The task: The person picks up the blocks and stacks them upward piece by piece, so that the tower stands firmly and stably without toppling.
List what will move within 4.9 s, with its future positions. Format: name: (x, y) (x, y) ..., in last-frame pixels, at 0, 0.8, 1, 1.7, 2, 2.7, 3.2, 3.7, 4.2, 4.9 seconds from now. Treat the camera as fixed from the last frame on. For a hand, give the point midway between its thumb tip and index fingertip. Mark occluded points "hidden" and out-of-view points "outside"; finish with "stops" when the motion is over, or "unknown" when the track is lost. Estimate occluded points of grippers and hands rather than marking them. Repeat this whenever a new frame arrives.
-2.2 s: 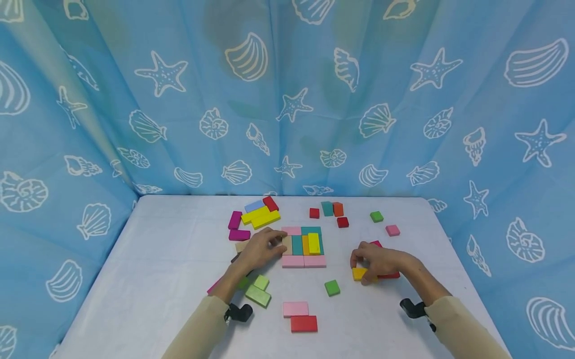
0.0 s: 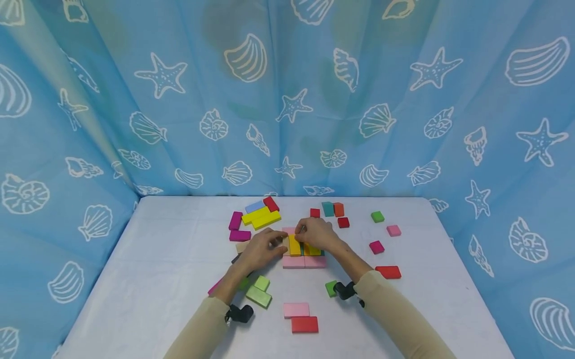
long yellow block: (267, 219) (267, 219) (267, 219) (267, 219) (267, 219) (267, 219) (268, 220) (269, 223) (283, 223) (303, 236)
left hand: (292, 240) (292, 240) (292, 240) (293, 240) (292, 240) (292, 239) (273, 223) (270, 225) (282, 225) (300, 235)
right hand: (299, 235) (300, 234) (300, 235) (312, 223) (322, 232) (325, 244) stops

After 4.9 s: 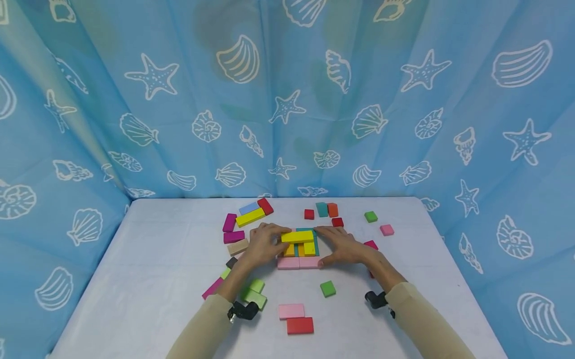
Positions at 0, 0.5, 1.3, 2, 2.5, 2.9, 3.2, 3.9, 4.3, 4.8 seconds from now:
long yellow block: (251, 216) (251, 216) (251, 216) (250, 216) (255, 221) (280, 225) (298, 243) stops
left hand: (295, 235) (296, 235) (283, 225) (250, 217) (256, 223) (279, 227) (294, 242) stops

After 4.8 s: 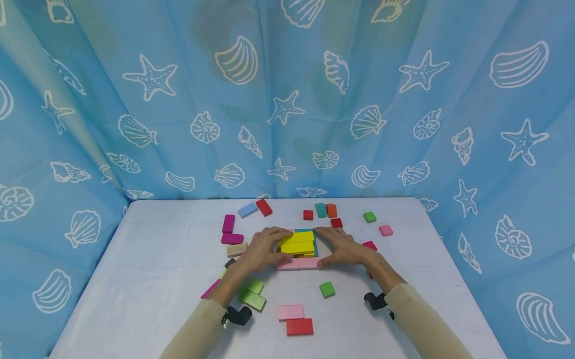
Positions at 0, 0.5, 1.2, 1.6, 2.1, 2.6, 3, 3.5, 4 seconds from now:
left hand: (297, 243) (297, 242) (297, 242) (297, 242) (297, 242) (297, 242) (297, 242) (283, 239) (255, 242)

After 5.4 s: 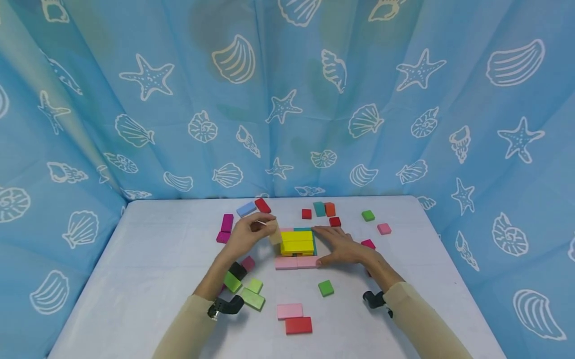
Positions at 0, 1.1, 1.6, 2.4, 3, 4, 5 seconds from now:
tan wooden block: (273, 232) (289, 241) stops
magenta block: (223, 237) (223, 237) (223, 237) (223, 237) (223, 237) (228, 240) (261, 229)
left hand: (281, 223) (296, 228) (296, 228) (296, 228) (268, 224) (242, 239) (270, 217)

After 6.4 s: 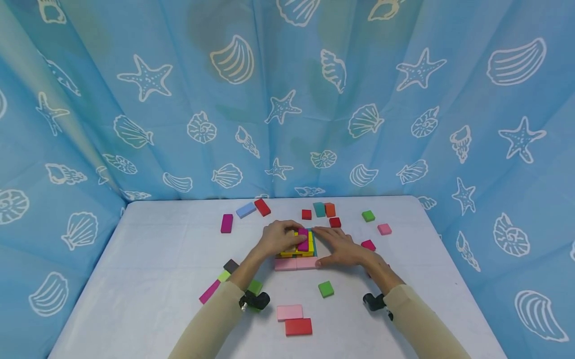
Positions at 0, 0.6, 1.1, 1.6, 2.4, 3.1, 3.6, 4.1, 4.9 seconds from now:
magenta block: (226, 223) (226, 223) (226, 223) (226, 223) (226, 223) (231, 222) (242, 227) (285, 224) (296, 232)
left hand: (309, 230) (307, 231) (308, 231) (308, 231) (273, 215) (236, 222) (248, 223) (287, 222) (297, 227)

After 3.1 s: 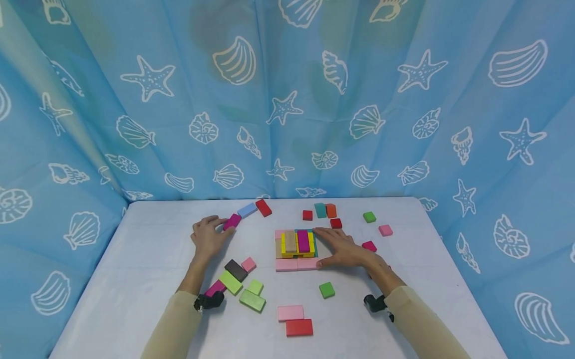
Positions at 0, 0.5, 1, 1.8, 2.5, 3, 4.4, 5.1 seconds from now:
magenta block: (232, 222) (244, 227) (286, 224) (297, 233) stops
left hand: (237, 222) (249, 224) (288, 222) (298, 228) (300, 228) (299, 227) (266, 207) (275, 210)

